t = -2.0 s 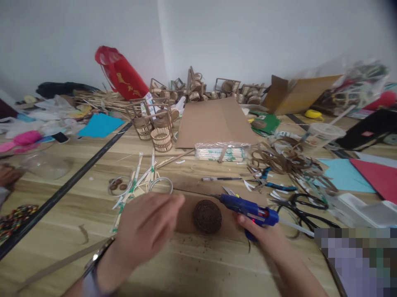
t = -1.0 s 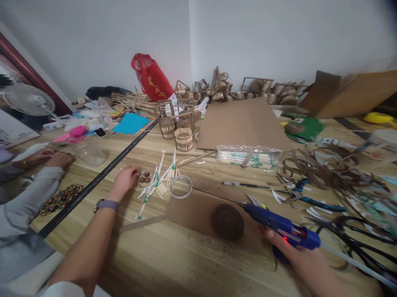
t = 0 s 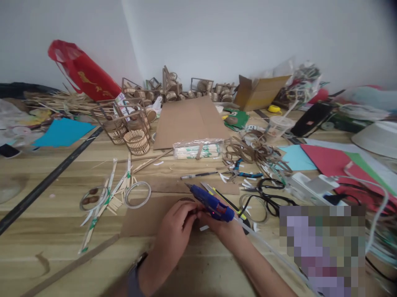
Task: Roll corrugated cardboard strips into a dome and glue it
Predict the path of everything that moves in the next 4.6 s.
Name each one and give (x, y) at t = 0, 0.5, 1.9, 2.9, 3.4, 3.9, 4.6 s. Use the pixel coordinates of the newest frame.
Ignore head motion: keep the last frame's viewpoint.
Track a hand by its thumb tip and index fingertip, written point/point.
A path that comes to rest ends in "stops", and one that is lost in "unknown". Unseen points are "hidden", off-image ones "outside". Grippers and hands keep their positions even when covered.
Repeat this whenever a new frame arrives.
blue hot glue gun: (212, 204) (208, 206) (206, 206) (211, 203) (250, 174) (249, 163) (216, 201)
left hand: (191, 212)/(201, 209) (192, 215)/(200, 210) (191, 213)/(199, 212) (192, 213)/(199, 210) (177, 206)/(177, 207) (176, 211)/(170, 212) (161, 204)/(163, 199)
right hand: (197, 213)/(201, 208) (199, 216)/(200, 209) (197, 213)/(200, 211) (201, 210)/(201, 208) (231, 174)/(238, 176) (225, 168)/(235, 166) (205, 206)/(205, 204)

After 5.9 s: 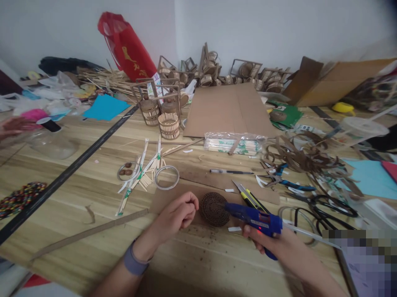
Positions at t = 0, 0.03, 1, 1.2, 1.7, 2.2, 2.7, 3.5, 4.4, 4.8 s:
blue hot glue gun: (256, 219) (256, 220) (255, 220) (255, 221) (258, 221) (254, 222) (254, 221) (250, 219) (247, 217) (246, 216)
left hand: (195, 205)/(196, 210) (195, 204)/(196, 210) (193, 213)/(195, 211) (196, 213)/(198, 211) (192, 196)/(198, 197) (194, 210)/(196, 214) (195, 212)/(198, 216) (201, 220)/(211, 210) stops
right hand: (242, 226)/(245, 236) (242, 226)/(246, 236) (242, 226)/(246, 227) (241, 227)/(244, 227) (245, 227)/(247, 220) (241, 227)/(243, 223) (243, 225)/(244, 223) (238, 224)/(238, 222) (236, 221)/(246, 235) (235, 221)/(245, 235)

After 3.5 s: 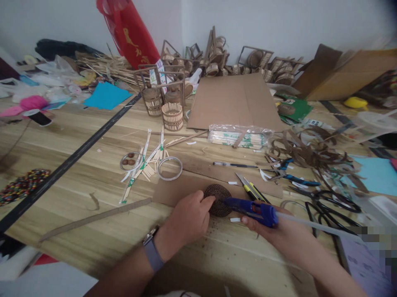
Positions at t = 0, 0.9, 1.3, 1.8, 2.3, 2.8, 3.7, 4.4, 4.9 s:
right hand: (242, 215)/(240, 213) (239, 212)/(249, 226) (239, 212)/(248, 226) (238, 210)/(241, 220) (239, 208)/(244, 219) (242, 209)/(248, 219) (238, 212)/(243, 219) (240, 211)/(245, 220) (240, 213)/(245, 224)

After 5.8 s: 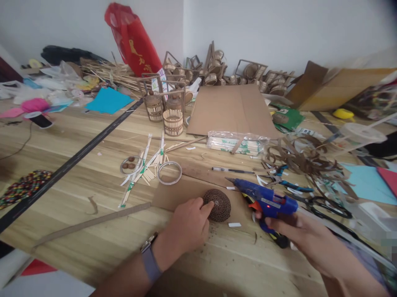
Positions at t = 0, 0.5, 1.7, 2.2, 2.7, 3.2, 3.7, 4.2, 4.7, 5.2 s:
blue hot glue gun: (264, 199) (265, 180) (246, 166) stops
left hand: (203, 217)/(212, 204) (201, 213)/(213, 204) (226, 212)/(227, 201) (232, 205)/(233, 210) (213, 193)/(217, 193) (213, 202)/(221, 201) (213, 203)/(222, 204) stops
right hand: (261, 215)/(255, 209) (257, 197)/(271, 170) (230, 212)/(223, 212) (234, 211)/(233, 220) (226, 227)/(222, 239) (210, 227)/(213, 237) (208, 231)/(213, 239) (224, 222)/(230, 229) (370, 198)/(356, 203) (235, 210)/(232, 187)

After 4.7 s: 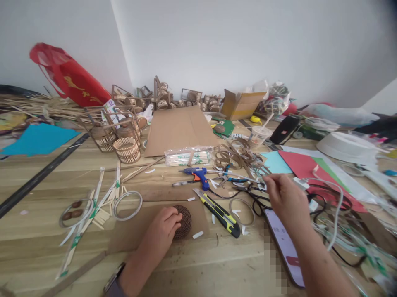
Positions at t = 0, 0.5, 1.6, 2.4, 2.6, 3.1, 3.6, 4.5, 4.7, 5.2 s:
coiled corrugated cardboard dome: (179, 223) (179, 223) (174, 213) (178, 217) (178, 216) (184, 223) (184, 221) (181, 222) (180, 222) (180, 226)
brown wooden bead: hidden hidden (177, 213) (181, 218) (182, 217) (186, 223) (187, 221) (183, 223) (183, 224) (182, 230)
left hand: (175, 220)/(183, 221) (176, 221)/(183, 221) (175, 210)/(178, 203) (178, 217)/(182, 208) (176, 213)/(180, 207) (174, 214)/(182, 219) (181, 216)/(186, 216) (178, 218)/(184, 224) (179, 219)/(184, 224) (175, 215)/(184, 223)
right hand: (263, 176)/(263, 181) (196, 219)/(189, 198) (182, 222)/(181, 204) (183, 223)/(181, 216) (186, 221)/(188, 206) (186, 211)/(188, 223) (187, 211)/(188, 221) (183, 215)/(185, 224) (185, 212)/(187, 223) (185, 213)/(185, 228)

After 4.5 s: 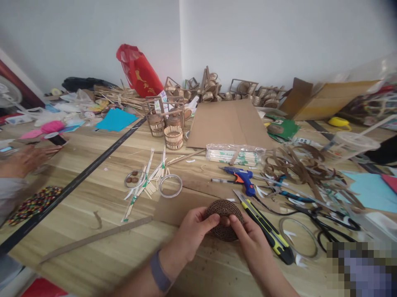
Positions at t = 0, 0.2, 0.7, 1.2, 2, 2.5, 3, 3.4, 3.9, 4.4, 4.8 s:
coiled corrugated cardboard dome: (224, 220) (223, 219) (222, 224) (223, 226) (224, 222) (225, 223) (227, 231) (221, 218) stops
brown wooden bead: (226, 222) (226, 223) (224, 228) (225, 231) (226, 224) (227, 227) (229, 237) (222, 220) (223, 225) stops
left hand: (223, 215)/(226, 223) (225, 217)/(226, 223) (220, 211)/(225, 222) (222, 214)/(225, 226) (222, 218)/(224, 223) (221, 214)/(224, 222) (222, 216)/(222, 227) (221, 216)/(220, 217) (222, 222)/(223, 222) (220, 213)/(223, 215) (218, 212)/(222, 213)
right hand: (229, 214)/(226, 223) (232, 212)/(228, 223) (230, 213)/(226, 228) (230, 213)/(226, 230) (230, 215)/(226, 227) (232, 211)/(223, 226) (232, 213)/(228, 231) (229, 217)/(222, 222) (227, 220)/(224, 228) (230, 217)/(223, 220) (232, 217)/(223, 219)

